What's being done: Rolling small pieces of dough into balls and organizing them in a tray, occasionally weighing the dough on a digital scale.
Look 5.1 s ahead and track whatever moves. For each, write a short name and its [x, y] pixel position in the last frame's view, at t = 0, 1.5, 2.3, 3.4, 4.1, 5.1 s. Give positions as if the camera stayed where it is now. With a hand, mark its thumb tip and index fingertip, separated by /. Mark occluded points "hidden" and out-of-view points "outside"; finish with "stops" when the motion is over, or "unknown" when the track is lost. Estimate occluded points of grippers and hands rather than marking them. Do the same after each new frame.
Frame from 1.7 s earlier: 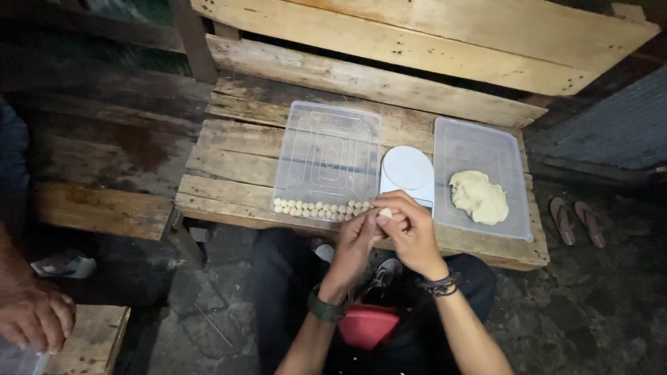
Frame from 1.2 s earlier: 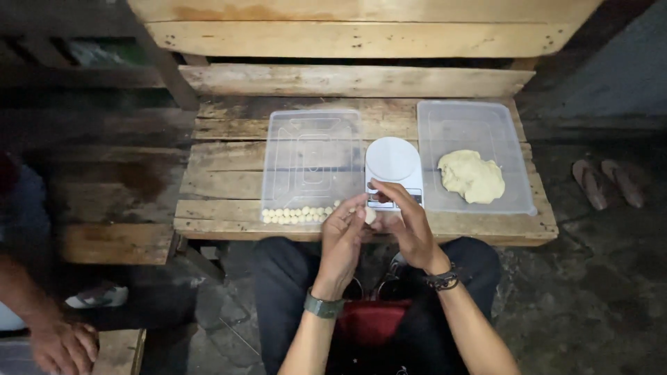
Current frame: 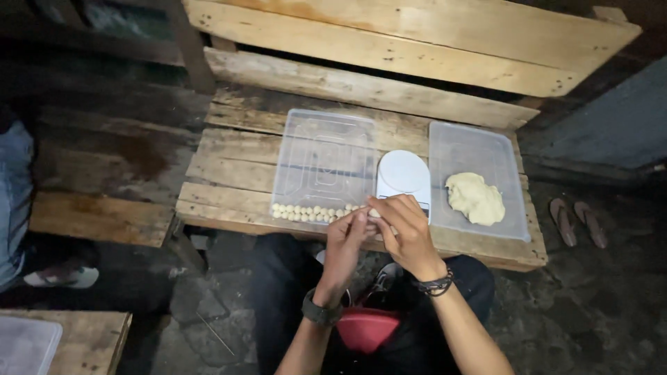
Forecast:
small dough ball: [374, 213] hidden [370, 220] [415, 229] [386, 226] [393, 226]
left hand: [362, 213]/[375, 209] [404, 225]/[396, 206] [368, 222]/[358, 202] [415, 237]/[399, 209] [396, 234]/[373, 202] [393, 226]/[393, 199]
right hand: [372, 214]/[364, 198] [406, 222]/[405, 205] [371, 223]/[363, 216] [418, 228]/[425, 226] [389, 226]/[384, 220] [399, 237]/[406, 206]

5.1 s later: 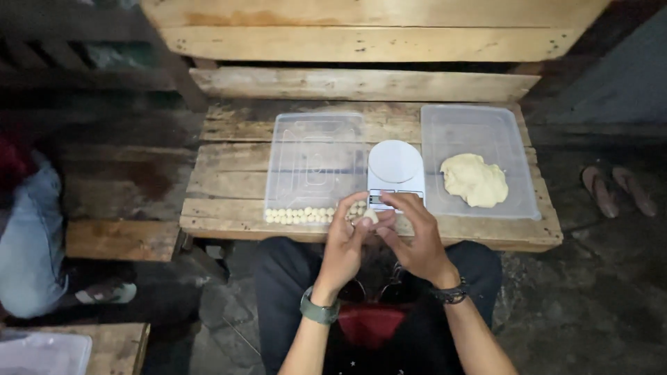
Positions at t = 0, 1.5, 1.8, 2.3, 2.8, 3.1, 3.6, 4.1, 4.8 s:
small dough ball: [370, 217] [338, 210] [362, 215] [381, 211] [384, 219] [346, 206] [338, 209] [381, 217] [348, 227]
left hand: [371, 217]/[369, 189] [337, 213]/[329, 191] [347, 220]/[355, 194] [383, 215]/[370, 197] [398, 236]/[382, 200] [340, 213]/[340, 194] [334, 210]/[327, 195] [375, 213]/[377, 203] [365, 221]/[392, 205]
right hand: [376, 227]/[381, 195] [334, 243]/[340, 190] [360, 220]/[354, 208] [390, 227]/[397, 193] [377, 231]/[374, 210] [331, 238]/[335, 195] [332, 217]/[329, 207] [400, 211]/[390, 183] [380, 196]/[376, 163]

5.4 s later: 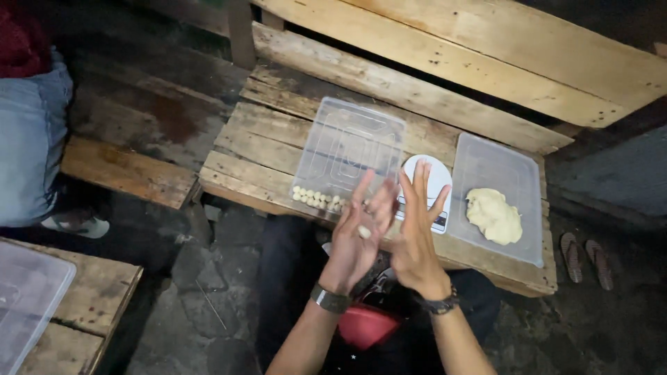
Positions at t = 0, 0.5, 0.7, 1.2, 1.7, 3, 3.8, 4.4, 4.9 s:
small dough ball: [364, 231] [397, 265] hidden hidden hidden [357, 199] stops
small dough ball: hidden hidden hidden hidden hidden hidden hidden [488, 216] [523, 183]
left hand: [358, 201]/[370, 172] [332, 212]/[400, 192] [367, 234]/[422, 225] [394, 230]/[445, 228] [295, 219]/[313, 212] [342, 260]/[341, 262] [365, 217]/[355, 200] [357, 253]/[352, 239] [353, 271]/[352, 261]
right hand: [394, 237]/[399, 171] [387, 267]/[393, 204] [394, 300]/[396, 268] [378, 314]/[377, 237] [350, 246]/[343, 238] [385, 188]/[376, 183] [485, 224]/[490, 216] [490, 217]/[490, 213] [518, 183]/[519, 183]

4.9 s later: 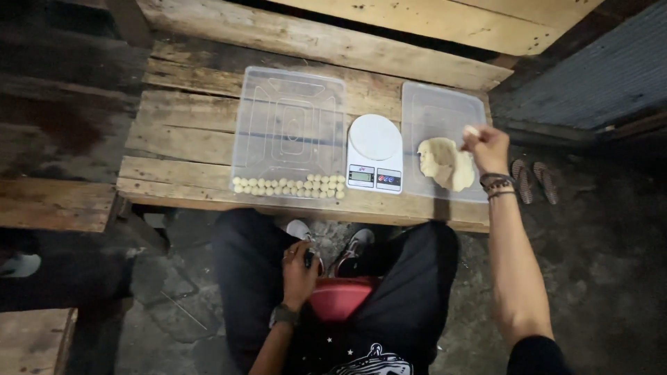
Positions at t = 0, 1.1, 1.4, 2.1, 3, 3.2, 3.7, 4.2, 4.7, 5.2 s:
small dough ball: [470, 132] [378, 142] [378, 142] [381, 133] [361, 178] [366, 201] hidden hidden hidden hidden
left hand: [319, 255]/[315, 246] [322, 261]/[320, 251] [321, 262]/[320, 251] [320, 257]/[318, 247] [352, 201]/[345, 184] [377, 207]/[371, 191] [388, 218]/[413, 215] [345, 225]/[360, 218] [287, 240]/[334, 199] [289, 262]/[343, 213]
right hand: [465, 133]/[466, 133] [446, 173]/[453, 166] [450, 170]/[452, 169] [388, 140]/[381, 135] [362, 187]/[364, 184] [376, 208]/[372, 209] [410, 191]/[412, 160] [354, 219]/[360, 174] [277, 346]/[255, 267] [312, 335]/[290, 270]

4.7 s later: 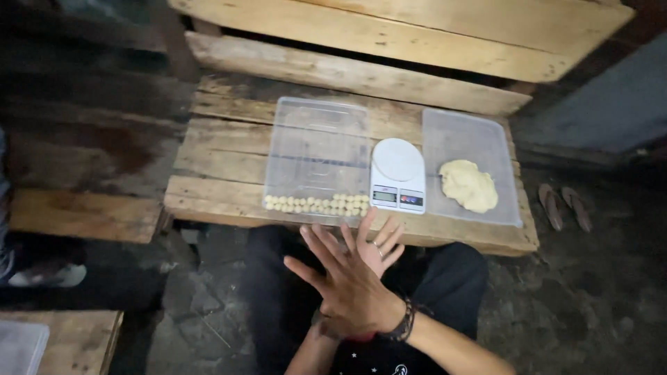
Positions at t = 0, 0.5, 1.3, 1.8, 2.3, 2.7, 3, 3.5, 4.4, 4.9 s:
small dough ball: hidden hidden hidden hidden hidden hidden hidden [375, 163] [324, 194] [324, 194]
left hand: [318, 238]/[361, 203] [320, 257]/[370, 214] [359, 230]/[415, 216] [318, 254]/[355, 223] [321, 232]/[325, 220] [350, 272]/[355, 268] [345, 268]/[348, 265] [345, 273]/[350, 263] [347, 270]/[345, 267] [345, 277]/[347, 271]
right hand: [309, 330]/[291, 258] [342, 318]/[323, 259] [389, 309]/[367, 241] [320, 290]/[334, 240] [362, 205]/[360, 213] [406, 144]/[400, 145] [405, 147]/[393, 141] [377, 167]/[373, 161] [399, 167]/[401, 159] [472, 194]/[472, 185]

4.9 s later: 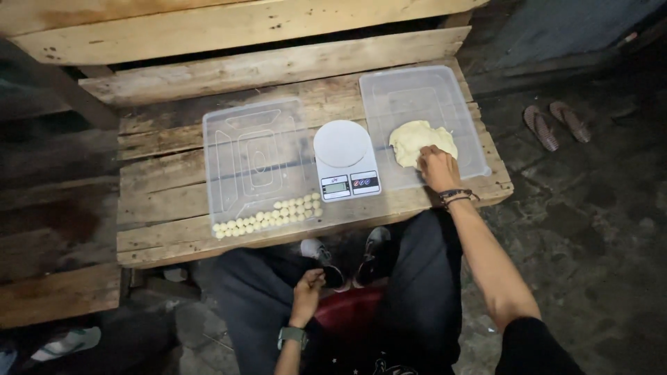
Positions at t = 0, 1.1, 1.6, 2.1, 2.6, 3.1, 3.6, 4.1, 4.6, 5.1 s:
small dough piece: hidden [351, 152] [333, 150] [333, 150] [333, 150] [333, 150] [333, 150] [328, 149] [314, 229] [342, 242]
left hand: [321, 279]/[322, 271] [306, 272]/[309, 263] [288, 283]/[290, 273] [297, 282]/[297, 271] [302, 282]/[303, 274] [300, 286]/[301, 275] [299, 283]/[298, 274] [291, 284]/[292, 273] [307, 232]/[313, 220] [336, 244]/[340, 229]
right hand: [424, 162]/[422, 153] [357, 159]/[345, 150] [340, 154]/[334, 148] [422, 160]/[420, 153] [434, 146]/[428, 144] [418, 156]/[417, 153] [346, 149]/[337, 145] [331, 153]/[327, 148] [315, 235]/[310, 233] [341, 223]/[331, 209]

